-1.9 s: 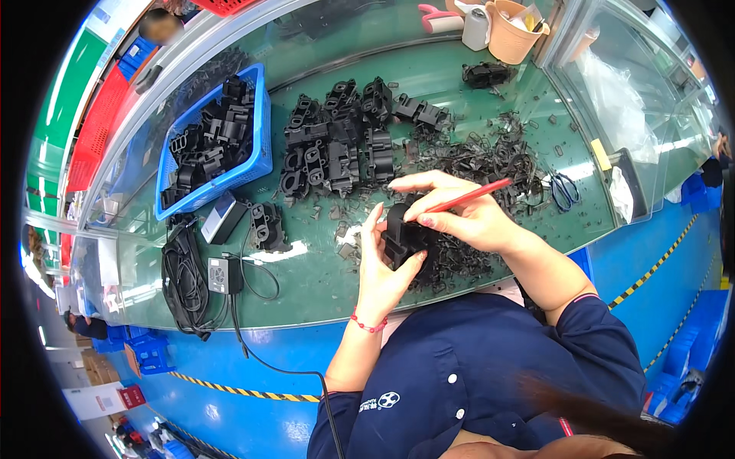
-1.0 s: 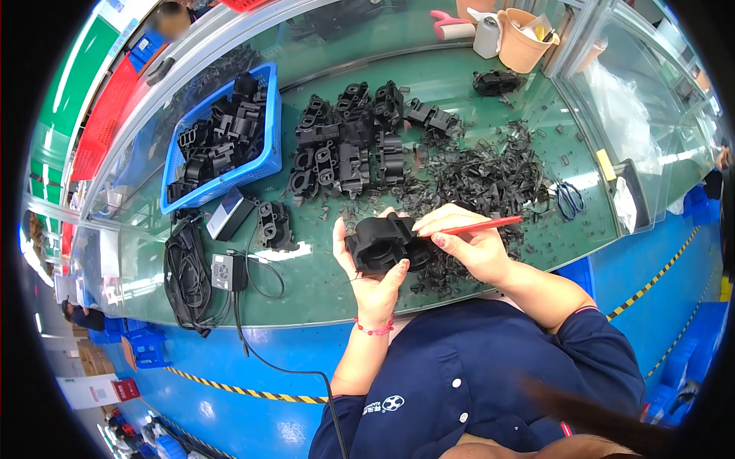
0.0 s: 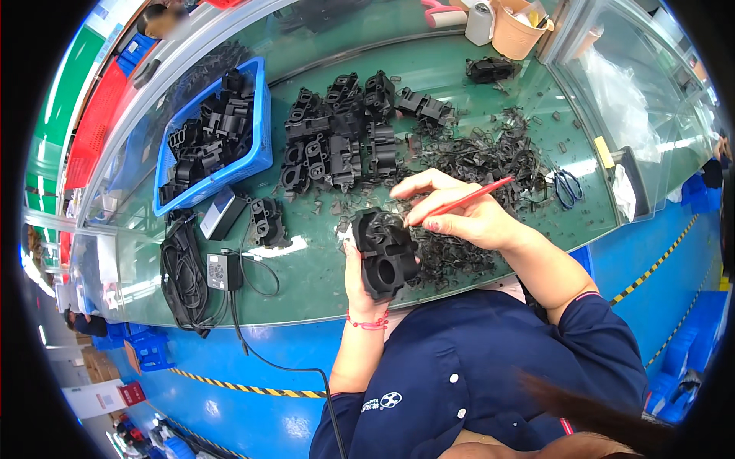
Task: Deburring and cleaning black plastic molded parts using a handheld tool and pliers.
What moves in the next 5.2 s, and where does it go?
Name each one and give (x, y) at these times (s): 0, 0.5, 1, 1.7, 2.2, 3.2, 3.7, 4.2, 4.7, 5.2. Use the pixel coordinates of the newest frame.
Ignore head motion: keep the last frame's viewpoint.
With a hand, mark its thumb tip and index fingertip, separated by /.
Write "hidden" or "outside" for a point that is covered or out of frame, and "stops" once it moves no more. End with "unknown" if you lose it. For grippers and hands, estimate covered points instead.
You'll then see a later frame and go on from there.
black plastic molded part with two round openings: (385, 252) (378, 230) (368, 224) (374, 224) (374, 224) (384, 225) (404, 235) (432, 180) (412, 197) (368, 238)
red-handled deburring knife: (462, 201) (473, 185) (470, 180) (445, 212) (444, 277) (480, 149) (456, 193) (495, 155) (495, 187) (456, 267)
left hand: (338, 245)/(378, 217) (376, 248)/(353, 213) (365, 234)/(343, 205) (383, 245)/(349, 213) (383, 243)/(351, 214) (378, 248)/(378, 220) (404, 262)/(373, 226) (294, 283)/(299, 241) (384, 246)/(369, 217) (361, 248)/(363, 205)
right hand: (429, 230)/(410, 223) (440, 200)/(427, 197) (432, 201)/(423, 192) (413, 242)/(405, 233) (421, 254)/(410, 251) (451, 153)/(445, 146) (450, 203)/(429, 211) (493, 151)/(472, 156) (462, 202)/(446, 191) (410, 279)/(397, 271)

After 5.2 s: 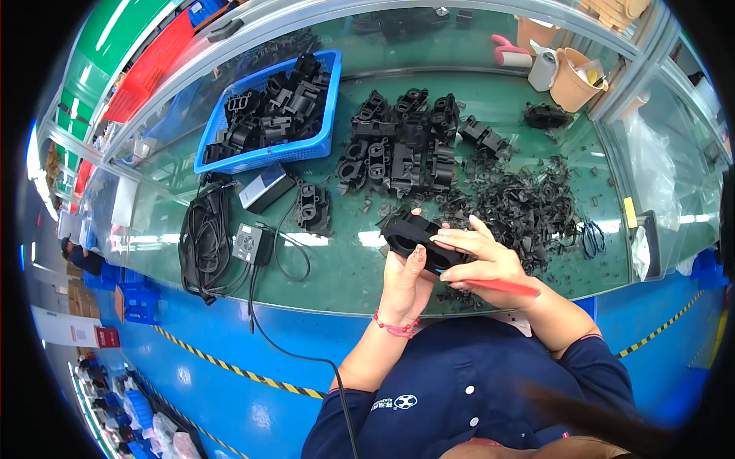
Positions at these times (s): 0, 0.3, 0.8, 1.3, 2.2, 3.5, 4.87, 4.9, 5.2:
black plastic molded part with two round openings: (423, 242) (408, 238) (420, 244) (423, 248) (429, 259) (437, 266) (454, 301) stops
red-handled deburring knife: (496, 285) (564, 229) (519, 237) (505, 253) (502, 232) (501, 242) (513, 233) (513, 235) (496, 289)
left hand: (419, 249)/(420, 213) (406, 243)/(395, 210) (423, 253)/(406, 215) (436, 251)/(408, 222) (450, 262)/(418, 235) (460, 272)/(429, 243) (456, 318)/(476, 268) (456, 317)/(477, 270) (455, 312)/(471, 274)
right hand: (452, 288)/(444, 278) (556, 246)/(530, 249) (487, 254)/(472, 248) (469, 262)/(465, 256) (472, 245)/(460, 239) (484, 223)/(481, 219) (482, 264)/(470, 265) (481, 266)/(470, 265) (468, 263)/(462, 259)

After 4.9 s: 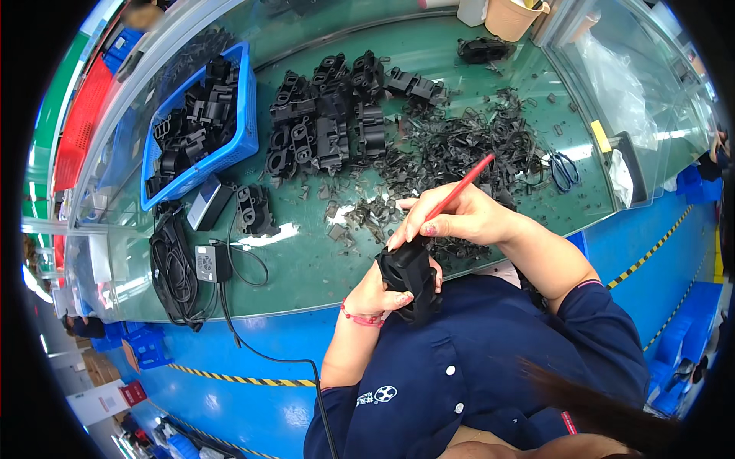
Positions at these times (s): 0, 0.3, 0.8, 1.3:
black plastic molded part with two round openings: (409, 279) (406, 276) (400, 249) (393, 244)
red-handled deburring knife: (456, 192) (452, 257) (464, 183) (459, 212)
left hand: (412, 298)/(430, 236) (411, 292)/(425, 241) (415, 263)/(387, 214) (412, 255)/(372, 213)
right hand: (424, 236)/(412, 237) (413, 234)/(403, 232) (426, 211)/(416, 200) (422, 250)/(412, 242)

